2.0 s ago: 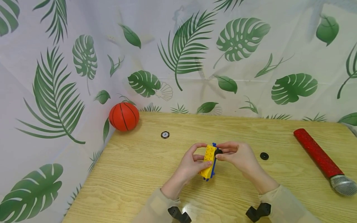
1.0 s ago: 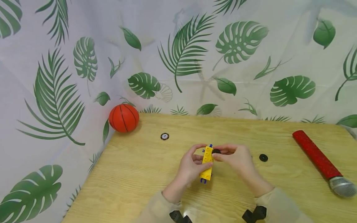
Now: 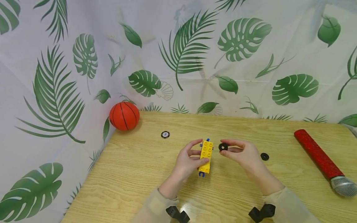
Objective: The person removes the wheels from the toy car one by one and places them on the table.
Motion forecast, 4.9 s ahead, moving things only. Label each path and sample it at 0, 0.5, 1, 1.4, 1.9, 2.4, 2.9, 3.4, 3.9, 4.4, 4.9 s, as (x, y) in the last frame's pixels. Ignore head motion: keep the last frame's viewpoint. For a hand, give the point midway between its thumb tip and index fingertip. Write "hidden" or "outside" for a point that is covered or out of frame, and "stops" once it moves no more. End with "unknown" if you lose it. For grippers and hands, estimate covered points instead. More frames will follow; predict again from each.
black toy wheel: (223, 147) (227, 147) (232, 146) (236, 146) (246, 146) (252, 148) (260, 150) (270, 150) (278, 151) (283, 153) (282, 155)
right hand: (223, 142) (227, 142) (231, 141) (235, 140) (244, 142) (250, 145) (258, 146) (267, 147) (274, 147) (277, 149) (276, 151)

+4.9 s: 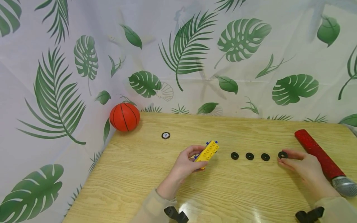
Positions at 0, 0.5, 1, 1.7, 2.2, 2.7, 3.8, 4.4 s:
yellow and blue toy car: (207, 155) (210, 155) (211, 156) (211, 156) (212, 154) (212, 152) (218, 157) (220, 159)
right hand: (277, 152) (277, 153) (278, 154) (276, 153) (277, 146) (260, 142) (233, 148) (233, 150)

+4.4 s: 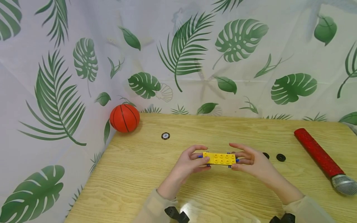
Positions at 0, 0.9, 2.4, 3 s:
yellow and blue toy car: (219, 159) (217, 162) (216, 171) (215, 172)
left hand: (212, 150) (210, 156) (208, 163) (208, 165)
right hand: (232, 150) (228, 157) (226, 166) (227, 168)

